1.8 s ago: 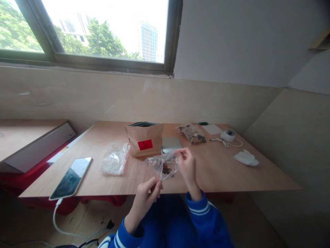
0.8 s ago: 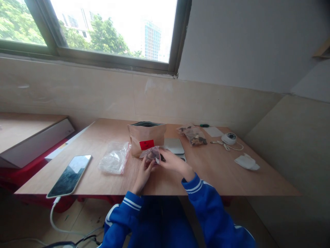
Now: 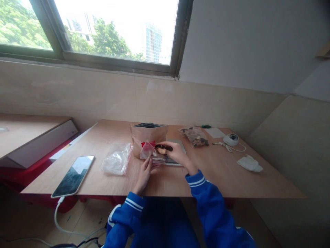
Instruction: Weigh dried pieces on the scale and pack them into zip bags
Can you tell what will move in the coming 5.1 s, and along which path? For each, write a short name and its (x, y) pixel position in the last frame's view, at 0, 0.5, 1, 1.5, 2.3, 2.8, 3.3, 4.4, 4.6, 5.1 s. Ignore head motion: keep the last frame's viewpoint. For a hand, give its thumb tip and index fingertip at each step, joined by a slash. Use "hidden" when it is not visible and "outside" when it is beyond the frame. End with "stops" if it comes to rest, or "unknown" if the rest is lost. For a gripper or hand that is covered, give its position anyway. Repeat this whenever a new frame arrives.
clear zip bag with red seal: (153, 154) (154, 153) (154, 154) (154, 153) (153, 153) (153, 154) (153, 158) (164, 158) (163, 157) (161, 161)
handful of dark and tan dried pieces: (164, 149) (166, 132) (148, 123) hidden hidden hidden hidden hidden hidden hidden
right hand: (161, 150)/(157, 146) (166, 129)/(166, 121) (147, 123)/(140, 120) (150, 128)/(148, 128) (158, 177)/(151, 173) (160, 131)/(155, 126) (163, 161)/(157, 160) (164, 159)/(163, 151) (159, 162)/(160, 153) (153, 167)/(155, 162)

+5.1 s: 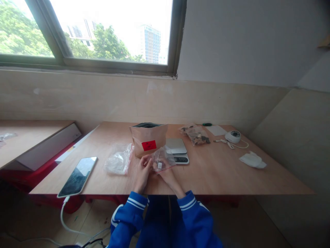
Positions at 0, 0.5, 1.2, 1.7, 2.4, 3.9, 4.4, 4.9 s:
clear zip bag with red seal: (162, 160) (159, 158) (160, 164) (159, 167) (119, 163) (119, 156) hidden hidden
clear zip bag with red seal: (200, 138) (200, 138) (200, 138) (200, 138) (200, 138) hidden (187, 159) (169, 184)
few dark dried pieces: hidden (172, 163) (150, 121) hidden hidden hidden hidden hidden
left hand: (153, 160)/(152, 157) (148, 159)/(149, 158) (152, 159)/(151, 161) (151, 161)/(150, 161) (108, 181)/(105, 178) (125, 158)/(126, 153) (163, 164)/(164, 162) (165, 176)/(162, 178)
right hand: (155, 166)/(156, 161) (167, 162)/(167, 160) (147, 122)/(145, 120) (145, 126)/(146, 127) (146, 123)/(146, 127) unknown

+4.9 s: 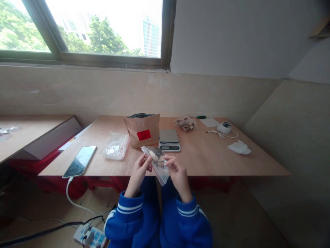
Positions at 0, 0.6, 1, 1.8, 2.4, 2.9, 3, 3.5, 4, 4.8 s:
clear zip bag with red seal: (158, 164) (148, 158) (148, 152) (154, 144) (151, 149) (153, 145) (153, 145) (153, 144) (152, 146) (154, 148)
handful of brown dried pieces: hidden hidden hidden hidden (156, 146) (161, 135) (161, 128) (144, 113) hidden hidden
left hand: (154, 157)/(152, 160) (154, 156)/(152, 160) (155, 159)/(152, 164) (154, 147)/(152, 143) (155, 151)/(154, 147) (153, 148)/(153, 145) (153, 148)/(153, 145) (152, 148)/(152, 145) (152, 148)/(152, 145) (147, 146)/(152, 146)
right hand: (168, 164)/(164, 166) (154, 164)/(153, 166) (162, 158)/(160, 162) (160, 135)/(158, 136) (157, 151)/(153, 148) (158, 139)/(155, 134) (156, 132)/(155, 126) (140, 116)/(140, 114) (145, 120)/(141, 112) (156, 148)/(149, 144)

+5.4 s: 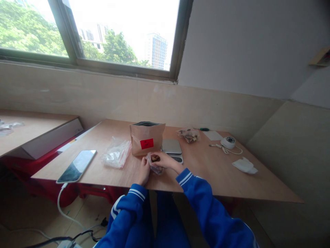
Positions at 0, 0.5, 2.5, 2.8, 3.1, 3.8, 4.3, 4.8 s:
clear zip bag with red seal: (156, 164) (155, 159) (149, 166) (154, 162) (161, 156) (157, 157) stops
handful of dark brown dried pieces: (155, 158) (161, 149) hidden hidden hidden hidden hidden hidden
few tan dried pieces: hidden hidden (156, 172) (163, 166) (164, 162) (172, 136) (151, 124) hidden
left hand: (152, 158)/(150, 159) (145, 155)/(147, 157) (140, 155)/(143, 158) unknown
right hand: (152, 165)/(148, 158) (159, 152)/(157, 149) (151, 181)/(151, 175) (156, 171)/(156, 166) (161, 163)/(160, 161) (170, 137)/(169, 136) (148, 126)/(146, 119) (163, 139)/(166, 135)

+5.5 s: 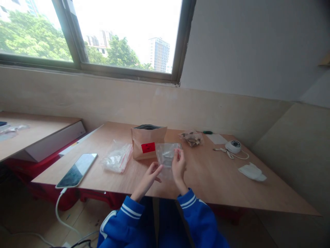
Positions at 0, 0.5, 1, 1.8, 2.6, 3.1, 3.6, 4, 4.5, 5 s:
clear zip bag with red seal: (168, 158) (134, 169) (123, 153) hidden hidden hidden hidden hidden hidden hidden
clear zip bag of dried pieces: (192, 141) (192, 141) (192, 138) (183, 181) (157, 183) (178, 181) (172, 173) (155, 160) (153, 160) (154, 158)
left hand: (163, 167)/(163, 167) (128, 169)/(128, 166) (117, 152)/(106, 143) (169, 175)/(171, 169) (162, 177)/(160, 185) (173, 193)/(171, 204) (171, 182)/(168, 168) (159, 166)/(152, 154) (160, 167)/(152, 154) (158, 164)/(153, 158)
right hand: (177, 150)/(173, 151) (187, 148)/(184, 148) (192, 144)/(192, 141) (198, 170)/(193, 172) (163, 182)/(158, 182) (193, 174)/(190, 175) (188, 172)/(190, 166) (156, 165)/(155, 155) (159, 160)/(153, 157) (165, 156)/(161, 153)

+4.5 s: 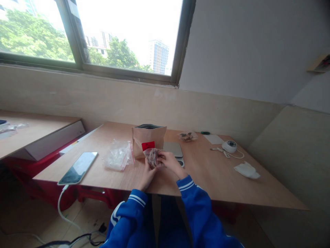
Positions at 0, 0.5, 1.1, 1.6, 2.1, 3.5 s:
handful of dark and tan dried pieces: (160, 156) (161, 153) (152, 118) hidden hidden hidden
left hand: (159, 165)/(152, 153) (158, 162)/(153, 157) (157, 161)/(152, 158) (157, 161)/(152, 156) (153, 160)/(153, 155) (154, 160)/(154, 157)
right hand: (158, 158)/(153, 156) (165, 154)/(160, 152) (156, 120)/(152, 117) (147, 133)/(141, 126) (165, 148)/(159, 147) (157, 163)/(156, 163)

